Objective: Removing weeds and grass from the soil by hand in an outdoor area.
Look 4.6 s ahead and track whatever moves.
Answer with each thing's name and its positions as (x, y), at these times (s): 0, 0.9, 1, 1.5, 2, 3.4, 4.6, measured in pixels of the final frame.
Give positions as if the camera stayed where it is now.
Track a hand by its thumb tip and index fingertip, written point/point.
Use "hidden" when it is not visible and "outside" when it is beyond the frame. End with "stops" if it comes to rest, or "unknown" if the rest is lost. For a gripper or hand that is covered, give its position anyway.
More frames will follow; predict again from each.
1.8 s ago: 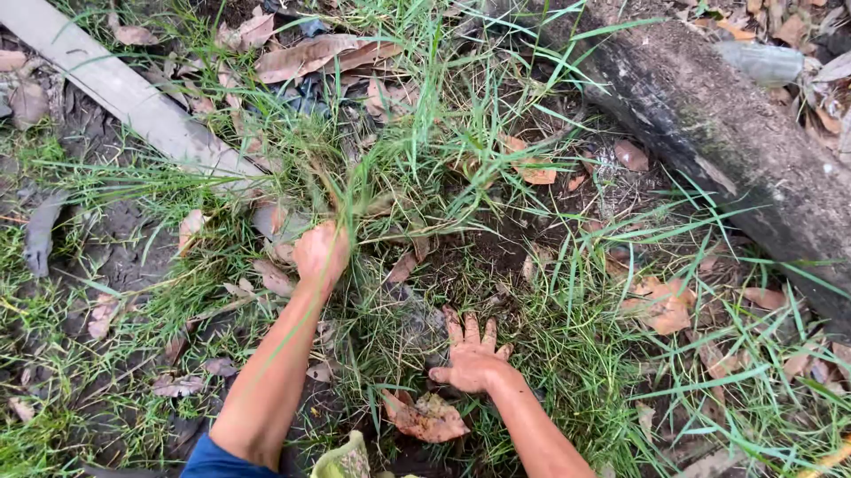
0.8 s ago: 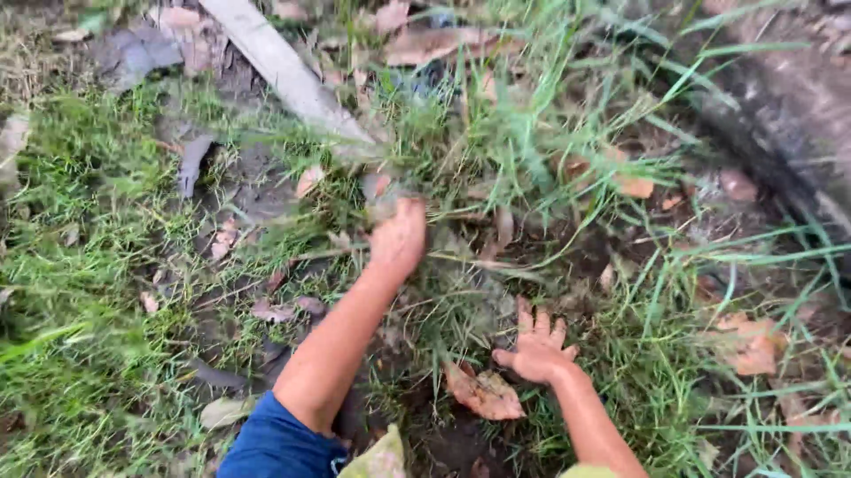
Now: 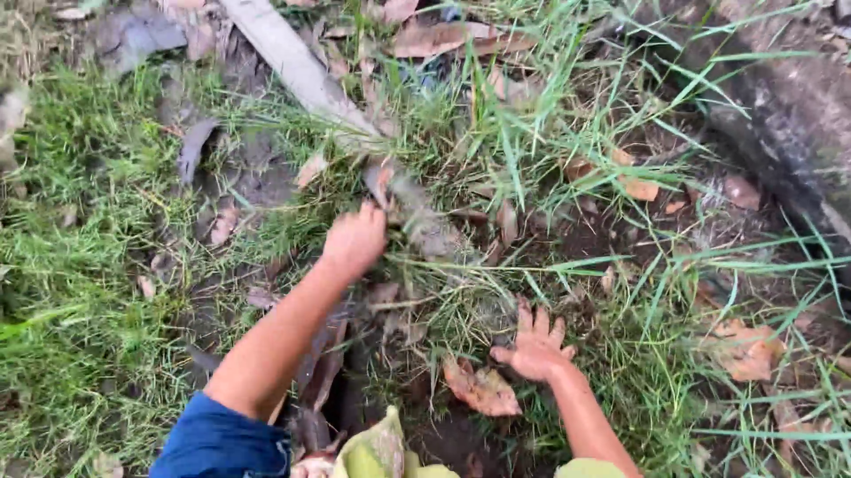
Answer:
left hand: (376, 234)/(372, 216) (359, 213)/(358, 205) (341, 218)/(333, 206) (386, 249)/(370, 246) (392, 205)/(393, 192) (355, 286)/(347, 285) (323, 202)/(316, 207)

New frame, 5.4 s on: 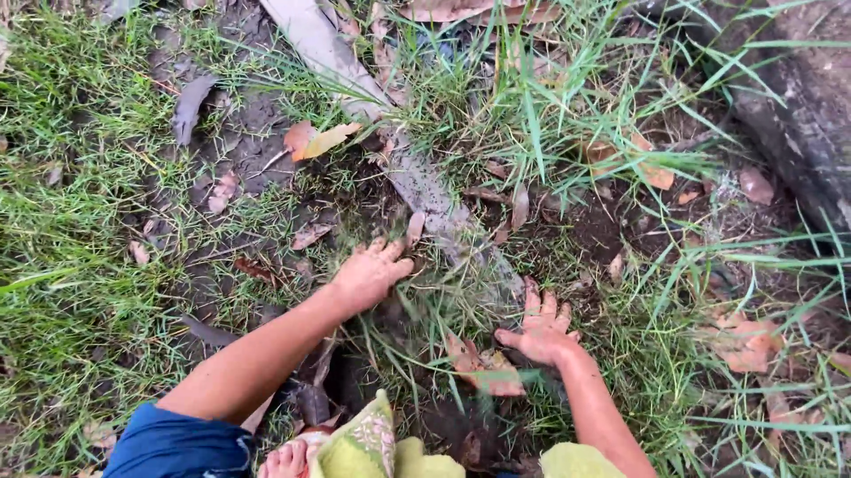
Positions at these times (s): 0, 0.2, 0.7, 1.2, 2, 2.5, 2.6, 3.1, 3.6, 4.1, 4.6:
mottled orange-brown dead leaf: (484, 365) (484, 365) (484, 365) (484, 365) (484, 365) (484, 365) (484, 365) (484, 365) (489, 358) (539, 438) hidden
bunch of long grass: (428, 308) (382, 349) (311, 343) hidden hidden hidden hidden hidden hidden hidden hidden
small muddy clump of grass: hidden hidden hidden (376, 227) (393, 218) (412, 225) (431, 230) (401, 248) (439, 290) (476, 374) hidden
left hand: (394, 277)/(405, 268) (347, 324)/(362, 309) (324, 260)/(323, 252) (343, 211)/(339, 193) (349, 209)/(346, 200) (348, 212)/(351, 209) (349, 205)/(351, 206) (351, 209)/(350, 208) (347, 208)/(340, 176) (343, 199)/(339, 186) (353, 233)/(357, 235)
right hand: (496, 336)/(531, 283) (500, 338)/(507, 301) (538, 304)/(541, 296) (397, 243)/(386, 234) (404, 237)/(417, 193) (429, 233)/(426, 228) (447, 243)/(448, 234) (432, 242)/(415, 243) (442, 312)/(443, 267) (497, 356)/(477, 350) (435, 247)/(449, 246)

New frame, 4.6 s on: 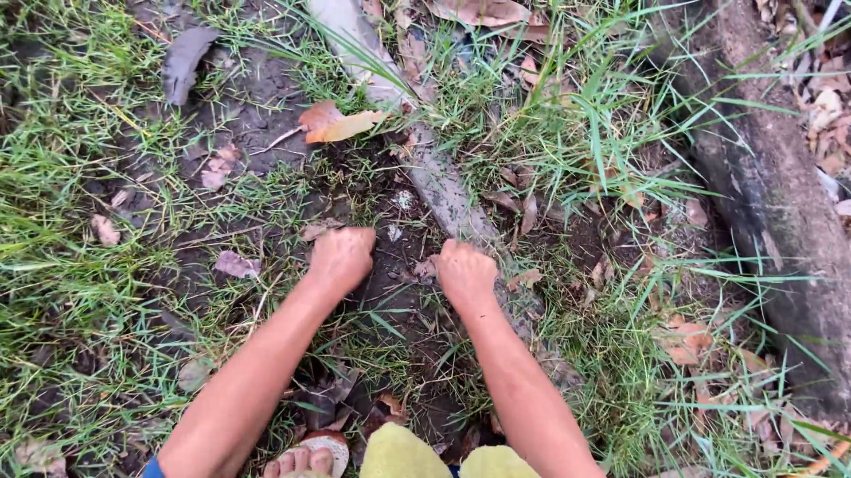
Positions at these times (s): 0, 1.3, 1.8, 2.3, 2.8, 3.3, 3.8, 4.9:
left hand: (353, 239)/(355, 242) (383, 226)/(369, 229) (363, 183)/(343, 154) (366, 234)/(374, 235) (341, 206)/(341, 208) (303, 212)/(299, 207) (317, 217)/(321, 196) (347, 257)/(352, 254)
right hand: (438, 255)/(455, 254) (456, 254)/(460, 262) (477, 265)/(479, 263) (475, 271)/(478, 266) (478, 268)/(480, 266) (478, 268)/(480, 266) (473, 274)/(477, 268) (469, 273)/(474, 266)

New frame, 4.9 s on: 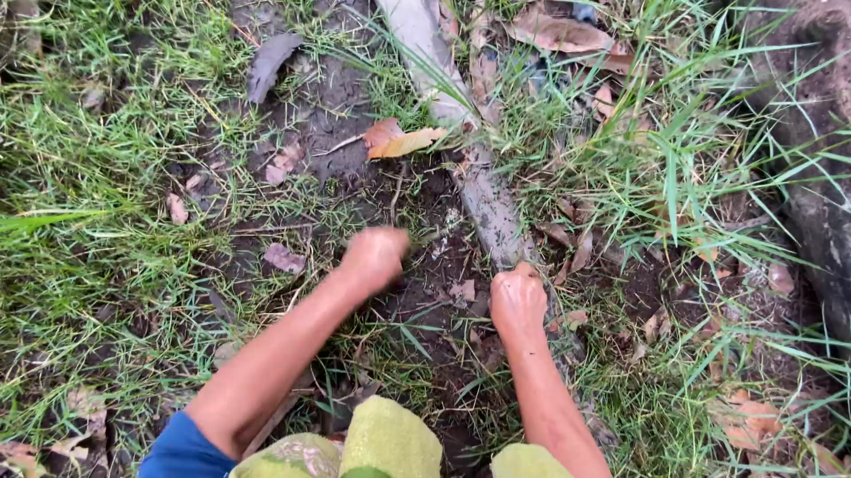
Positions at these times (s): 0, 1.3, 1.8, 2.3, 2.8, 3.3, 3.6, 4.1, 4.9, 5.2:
handful of short grass and weeds: (406, 250) (345, 308) (323, 276) (299, 242) (274, 206) (171, 278) (315, 374) (300, 215) (272, 336) (282, 235)
left hand: (391, 257)/(396, 254) (334, 255)/(330, 258) (312, 215)/(308, 166) (304, 274)/(302, 266) (262, 200)/(261, 201) (246, 307)/(244, 307) (288, 424)/(290, 407) (264, 222)/(282, 208) (240, 336)/(242, 295) (272, 196)/(250, 175)

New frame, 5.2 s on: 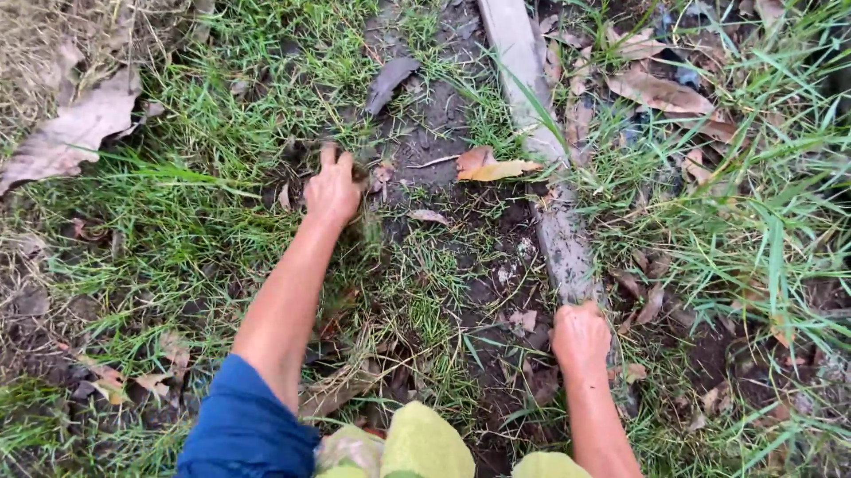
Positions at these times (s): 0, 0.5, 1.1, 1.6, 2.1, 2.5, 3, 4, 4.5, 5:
handful of short grass and weeds: (364, 219) (391, 275) (328, 236) (307, 241) (188, 357) hidden hidden hidden hidden hidden
tangle of grass and dead leaves: hidden hidden hidden hidden (333, 328) (333, 328) (333, 328) (340, 337) (349, 336) (280, 325)
left hand: (364, 183)/(349, 160) (384, 267)/(376, 248) (298, 240)/(299, 220) (287, 241)/(289, 225) (173, 388)/(170, 348) (312, 217)/(322, 185) (297, 210)/(304, 210) (333, 313)/(344, 310) (404, 335)/(431, 270) (254, 338)/(282, 305)
right hand: (562, 329)/(572, 322) (566, 330)/(578, 322) (576, 327)/(584, 324) (403, 224)/(410, 197) (408, 211)/(409, 204) (412, 222)/(412, 219) (418, 214)/(413, 207) (495, 227)/(501, 213) (483, 275)/(473, 254) (496, 223)/(490, 221)

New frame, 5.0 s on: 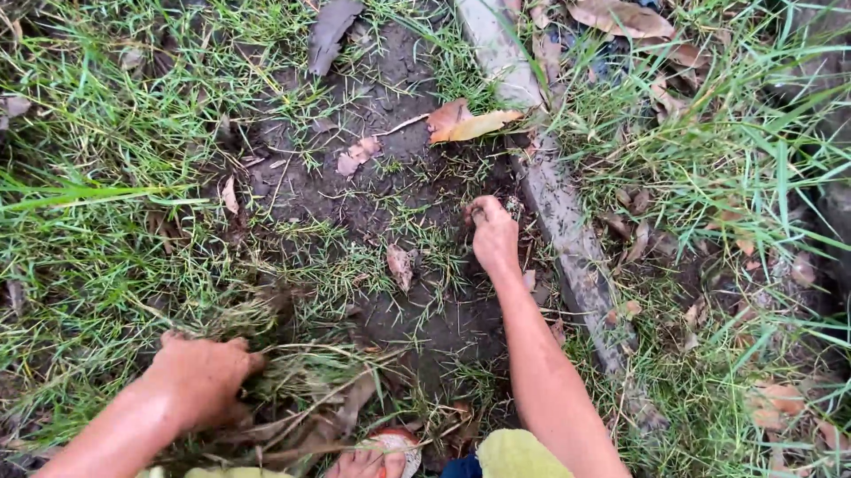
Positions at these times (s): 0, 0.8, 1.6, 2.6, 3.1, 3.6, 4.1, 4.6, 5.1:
tangle of grass and dead leaves: (293, 378) (327, 389) (327, 389) (327, 389) (327, 389) (321, 377) (323, 389) stops
left hand: (263, 400)/(280, 352) (360, 284)/(373, 267) (288, 313)/(271, 260) (361, 288)/(368, 272) (360, 286)/(374, 279) (285, 343)/(292, 340) (344, 279)/(345, 252) (265, 344)/(271, 342) (264, 272)/(233, 244)
right hand: (477, 209)/(470, 208) (450, 253)/(438, 252) (438, 191)/(431, 184) (414, 230)/(421, 193) (457, 253)/(446, 247) (428, 242)/(432, 246) (400, 229)/(414, 209) (441, 252)/(430, 241) (380, 209)/(382, 198)

